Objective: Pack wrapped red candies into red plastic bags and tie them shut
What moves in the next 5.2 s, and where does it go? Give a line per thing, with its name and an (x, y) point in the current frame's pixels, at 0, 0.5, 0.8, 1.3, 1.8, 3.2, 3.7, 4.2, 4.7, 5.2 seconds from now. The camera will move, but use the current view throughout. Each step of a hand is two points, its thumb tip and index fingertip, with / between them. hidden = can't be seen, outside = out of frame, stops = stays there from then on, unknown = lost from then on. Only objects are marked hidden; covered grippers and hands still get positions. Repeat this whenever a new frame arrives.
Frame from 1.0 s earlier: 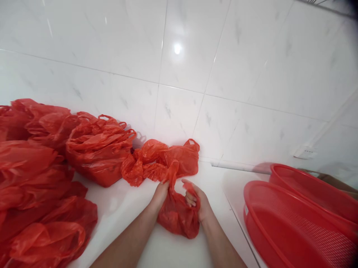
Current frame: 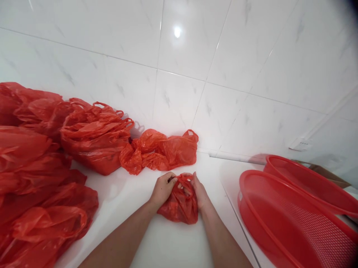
red plastic bag: (180, 202) (180, 204) (182, 207) (184, 208) (194, 211) outside outside outside hidden hidden
red plastic bag: (155, 160) (155, 160) (155, 160) (155, 160) (155, 160) (155, 160) (155, 160) (155, 160) (161, 163) (175, 187)
left hand: (177, 178)/(179, 182) (177, 178)/(177, 182) (183, 183)/(183, 186) (181, 184)/(183, 188) (208, 252)/(210, 260) outside outside (141, 176)/(147, 146) (154, 165)/(164, 154) (178, 200)/(179, 198)
right hand: (190, 174)/(183, 178) (182, 186)/(181, 178) (187, 184)/(183, 179) (191, 180)/(189, 177) (198, 180)/(196, 178) unknown

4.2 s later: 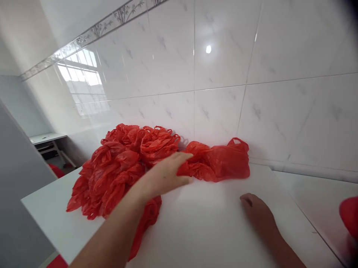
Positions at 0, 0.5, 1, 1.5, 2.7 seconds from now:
red plastic bag: (200, 172) (207, 171) (224, 198) (238, 193) (233, 202)
left hand: (190, 178)/(193, 154) (200, 173)/(208, 163) (230, 214)/(231, 212) (213, 198)/(214, 187) (230, 235)/(231, 219)
right hand: (244, 199)/(242, 202) (225, 203)/(221, 207) (233, 195)/(231, 188) (262, 200)/(263, 190) (254, 196)/(250, 192)

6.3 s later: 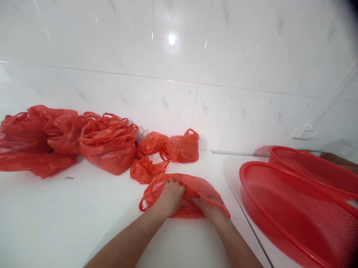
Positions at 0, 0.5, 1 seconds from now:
left hand: (186, 201)/(189, 189) (177, 209)/(186, 190) (172, 182)/(173, 177)

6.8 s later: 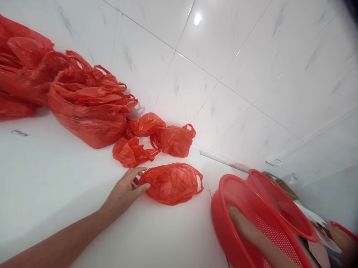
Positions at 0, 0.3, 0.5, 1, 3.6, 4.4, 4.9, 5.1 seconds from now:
handful of wrapped red candies: hidden (244, 195) (207, 180) (173, 183) (173, 183) (173, 183) (173, 183) (180, 183)
handful of wrapped red candies: hidden hidden hidden hidden (245, 219) (177, 182) (177, 185) (177, 182)
left hand: (148, 182)/(147, 170) (148, 182)/(146, 175) (147, 180)/(145, 176) (147, 182)/(146, 177) (148, 183)/(147, 179) (146, 181)/(146, 177) (145, 177)/(143, 167) (168, 194)/(177, 190)

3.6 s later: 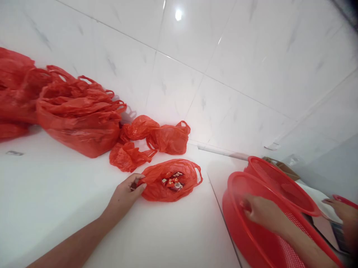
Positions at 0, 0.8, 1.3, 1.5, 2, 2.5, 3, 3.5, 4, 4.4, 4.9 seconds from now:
red plastic bag: (169, 181) (167, 180) (167, 180) (171, 176) (165, 188) stops
handful of wrapped red candies: (173, 182) (173, 182) (173, 182) (176, 179) (168, 188) (168, 187) (166, 187) (168, 187) (169, 188) stops
handful of wrapped red candies: (244, 205) (175, 179) (177, 181) (177, 179) (173, 185) (171, 186) (171, 189) (173, 189) (173, 190) (174, 191) (175, 192)
left hand: (146, 184)/(145, 180) (144, 182)/(144, 178) (141, 178)/(138, 169) (166, 191)/(174, 187) (159, 181)/(163, 176) (161, 186)/(165, 184) (158, 183)/(163, 177) (162, 183)/(164, 183) (159, 183)/(165, 178) (161, 184)/(163, 186) (160, 180)/(165, 179)
right hand: (247, 205)/(252, 210) (177, 179)/(178, 178) (177, 185)/(176, 182) (176, 181)/(175, 179) (175, 188)/(171, 184) (172, 191)/(168, 182) (173, 194)/(169, 183) (177, 190)/(173, 179) (175, 188)/(173, 179) (178, 188)/(175, 183) (179, 183)/(177, 176)

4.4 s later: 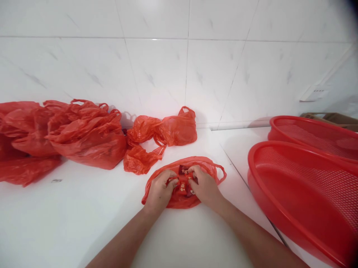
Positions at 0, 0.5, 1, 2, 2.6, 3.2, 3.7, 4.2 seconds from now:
left hand: (174, 180)/(176, 181) (172, 176)/(177, 174) (162, 175)/(171, 170) (159, 185)/(168, 169) (162, 184)/(171, 176) (167, 182)/(173, 181) (175, 184)/(178, 180) (194, 197)/(198, 191)
right hand: (194, 180)/(189, 175) (193, 175)/(190, 168) (182, 191)/(181, 186) (189, 182)/(184, 178) (189, 182)/(185, 182) (198, 170)/(196, 171) (212, 175)/(214, 163) (211, 181)/(204, 172)

